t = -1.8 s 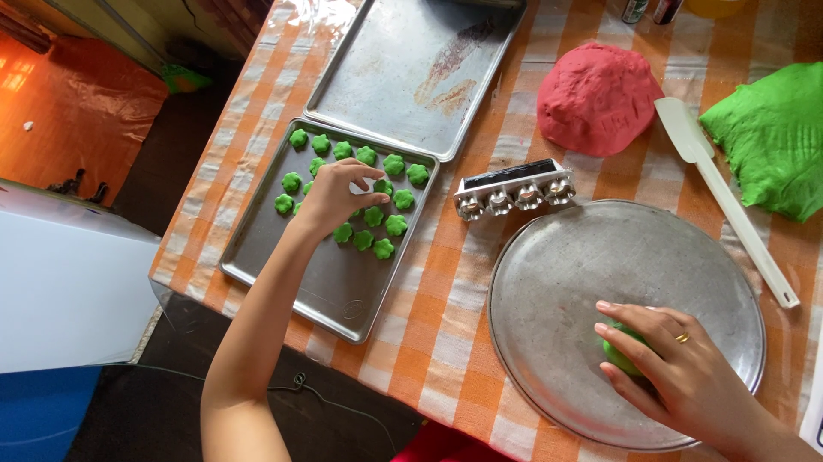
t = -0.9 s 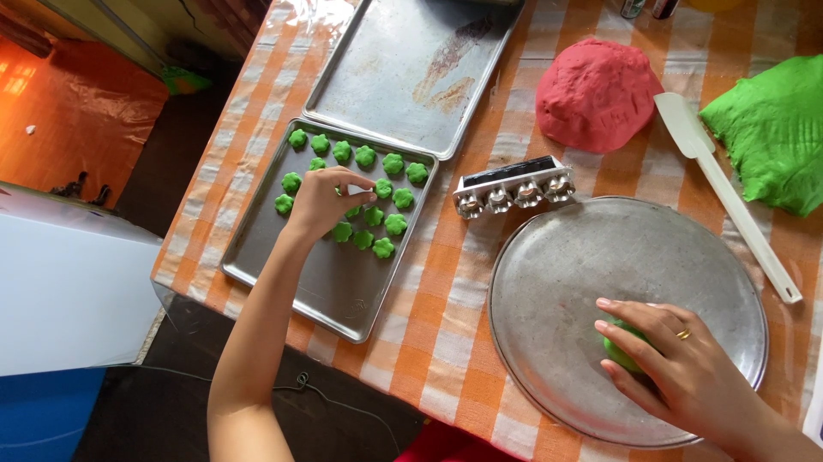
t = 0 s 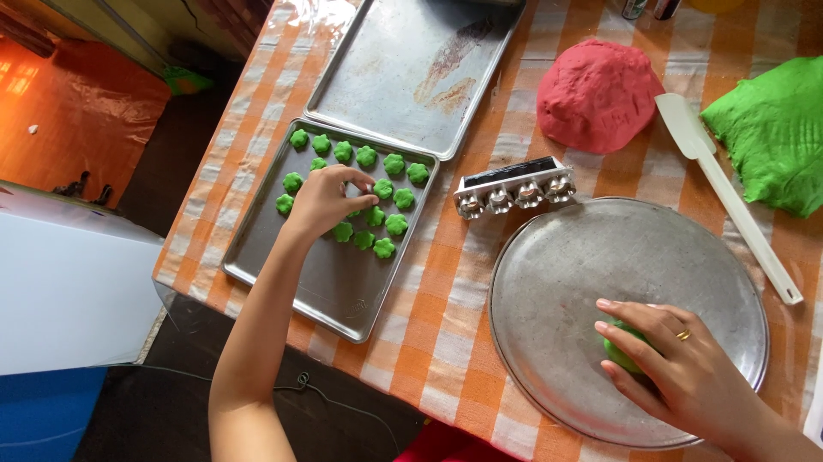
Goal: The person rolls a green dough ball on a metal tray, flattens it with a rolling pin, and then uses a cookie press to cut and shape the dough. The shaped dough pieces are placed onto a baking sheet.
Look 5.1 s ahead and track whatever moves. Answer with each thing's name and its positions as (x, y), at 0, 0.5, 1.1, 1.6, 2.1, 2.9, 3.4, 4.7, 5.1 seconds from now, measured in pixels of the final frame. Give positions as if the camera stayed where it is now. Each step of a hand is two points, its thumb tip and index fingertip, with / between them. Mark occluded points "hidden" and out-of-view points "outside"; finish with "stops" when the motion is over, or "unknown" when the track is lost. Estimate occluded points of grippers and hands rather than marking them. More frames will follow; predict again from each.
small green dough ball: (626, 346) (628, 347) (627, 346) (630, 346) (632, 345) (631, 347) (603, 361) hidden (677, 361)
left hand: (377, 199)/(374, 186) (388, 196)/(386, 182) (361, 185)/(368, 166) (320, 164)/(317, 151) (263, 161)/(250, 159) (587, 325)/(620, 308) (565, 274)/(579, 243) stops
right hand: (606, 365)/(601, 329) (607, 366)/(603, 330) (607, 365)/(601, 330) (610, 363)/(604, 329) (611, 364)/(607, 326) (604, 360)/(613, 334) (571, 374)/(570, 340) (514, 388)/(561, 315) (700, 361)/(673, 304)

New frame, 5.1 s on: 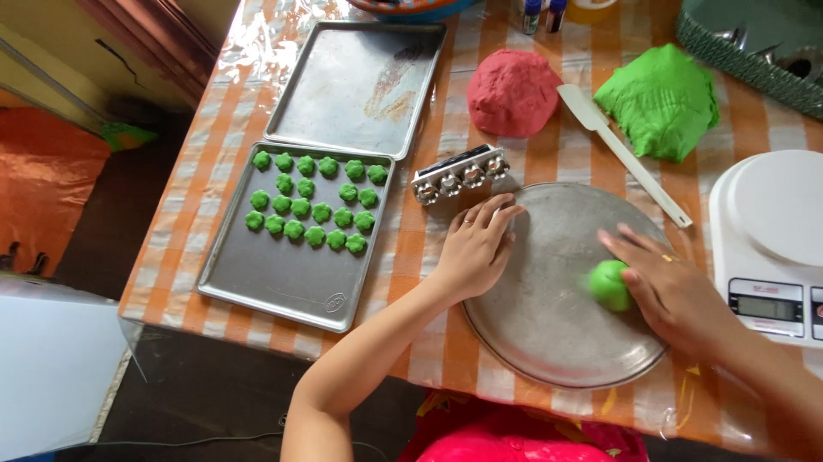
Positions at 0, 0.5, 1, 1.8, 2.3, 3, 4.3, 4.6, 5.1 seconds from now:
small green dough ball: (612, 285) (582, 331) (573, 319) (560, 301) (593, 270) (567, 281) stops
right hand: (624, 274)/(599, 239) (581, 357)/(538, 344) (497, 351)/(507, 283) (498, 358)/(510, 295) (567, 252)/(547, 227) (598, 381)/(627, 262) (600, 323)/(624, 236) outside outside

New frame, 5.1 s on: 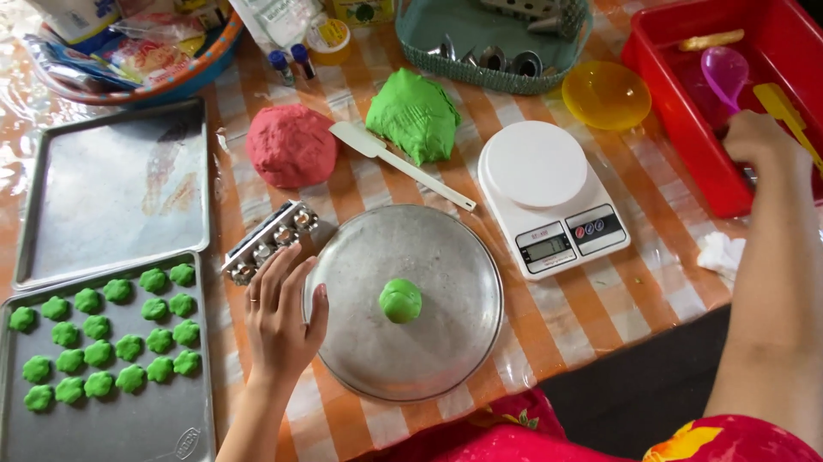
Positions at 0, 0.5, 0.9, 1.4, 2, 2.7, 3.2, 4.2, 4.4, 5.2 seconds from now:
steel rolling pin: (746, 167) (673, 50) (428, 313) (406, 315) (397, 302) (402, 299) (402, 296) (398, 299) (398, 300) (398, 290)
left hand: (316, 283)/(314, 261) (335, 296)/(338, 291) (380, 297)/(400, 288) (393, 347)/(366, 332) (362, 338)/(324, 334) (365, 330)/(329, 328) (367, 328)/(334, 323) (340, 303)/(337, 277) (340, 303)/(339, 275) (327, 285)/(327, 263)
right hand: (732, 151)/(724, 162) (700, 102)/(727, 112) (456, 297)/(473, 303) (416, 318)/(443, 302) (422, 293)/(461, 281) (446, 286)/(472, 274) (444, 280)/(474, 273) (434, 283)/(467, 279) (437, 286)/(470, 283) (437, 252)/(449, 252)

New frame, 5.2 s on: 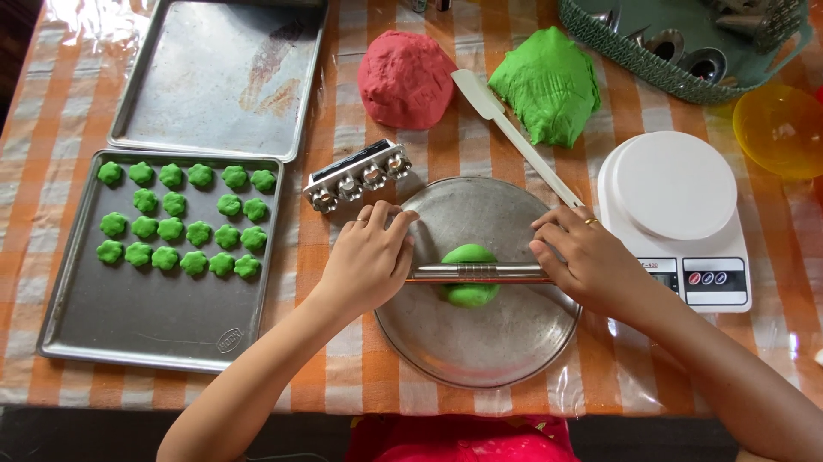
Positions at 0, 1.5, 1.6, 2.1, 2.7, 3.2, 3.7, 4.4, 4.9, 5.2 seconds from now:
steel rolling pin: (476, 272) (472, 234) (472, 232) (472, 224) (473, 230) (474, 243) (478, 250) (476, 270) stops
left hand: (407, 243)/(412, 219) (389, 173)/(405, 164) (389, 171)/(408, 161) (385, 147)/(403, 139) (389, 173)/(411, 162) (401, 210)/(417, 188) (420, 255)/(416, 229) (393, 301)/(415, 263) (410, 243)/(413, 218) (416, 243)/(431, 208)
right hand: (533, 248)/(540, 251) (539, 178)/(553, 211) (541, 175)/(553, 209) (546, 150)/(565, 184) (528, 188)/(542, 197) (524, 226)/(538, 231) (525, 257)/(530, 238) (538, 289)/(529, 269) (533, 253)/(539, 240) (516, 254)/(510, 233)

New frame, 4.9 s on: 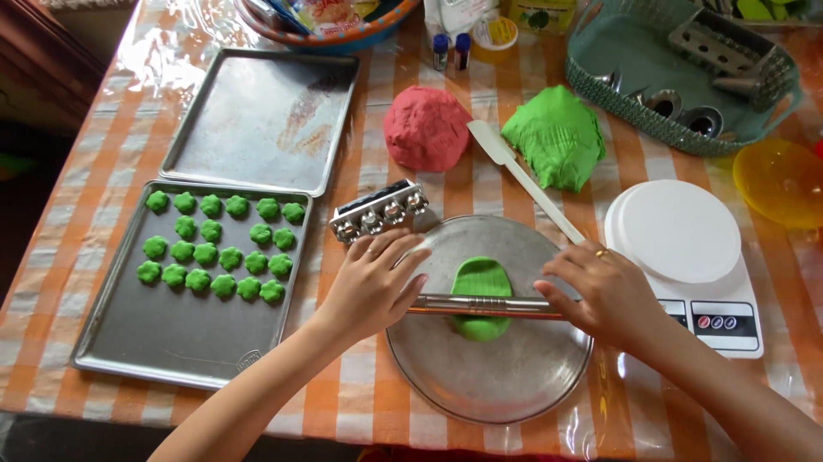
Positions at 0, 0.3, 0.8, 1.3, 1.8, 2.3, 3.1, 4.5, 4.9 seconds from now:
steel rolling pin: (487, 305) (486, 310) (488, 324) (489, 329) (489, 337) (490, 346) (492, 362) (490, 320) (490, 313)
left hand: (424, 275)/(428, 252) (429, 276)/(444, 244) (444, 310)/(446, 265) (446, 330)/(443, 282) (437, 348)/(441, 310) (425, 355)/(441, 320) (424, 365)/(442, 362) (425, 291)/(420, 286) (437, 279)/(427, 281)
right hand: (541, 289)/(546, 278) (524, 290)/(519, 271) (518, 332)/(514, 281) (520, 346)/(526, 316) (529, 352)/(519, 322) (543, 359)/(525, 345) (540, 390)/(532, 380) (528, 306)/(552, 320) (518, 323)/(542, 309)

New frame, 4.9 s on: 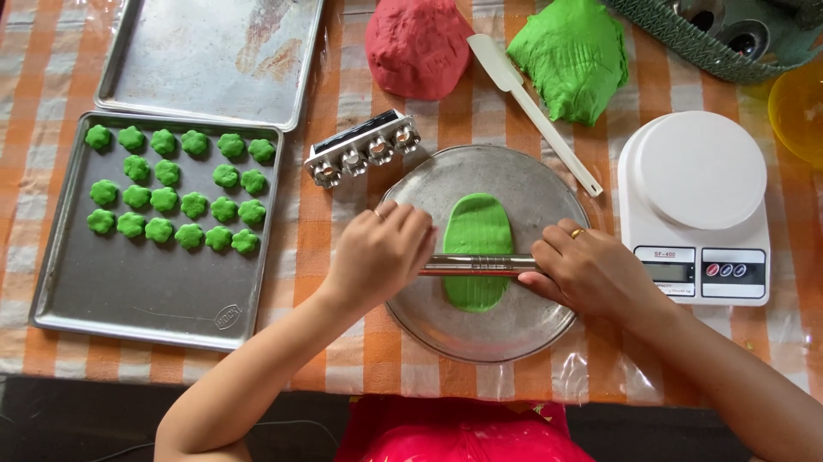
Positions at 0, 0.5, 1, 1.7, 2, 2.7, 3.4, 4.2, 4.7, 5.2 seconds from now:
steel rolling pin: (490, 264) (487, 255) (487, 249) (489, 239) (491, 233) (489, 220) (489, 207) (488, 192) (491, 198) (493, 222)
left hand: (432, 229)/(420, 231) (429, 233)/(419, 235) (438, 230)/(427, 233) (456, 227)/(441, 234) (448, 201)/(438, 206) (454, 187)/(444, 201) (454, 185)/(441, 188) (447, 151)/(435, 153) (448, 171)/(440, 145) (459, 228)/(447, 174)
right hand: (519, 274)/(544, 258) (523, 264)/(540, 245) (526, 231)/(550, 235) (522, 214)/(546, 223) (516, 215)/(542, 224) (510, 202)/(539, 211) (505, 181)/(541, 199) (500, 166)/(539, 182) (507, 184)/(520, 167) (512, 240)/(510, 197)

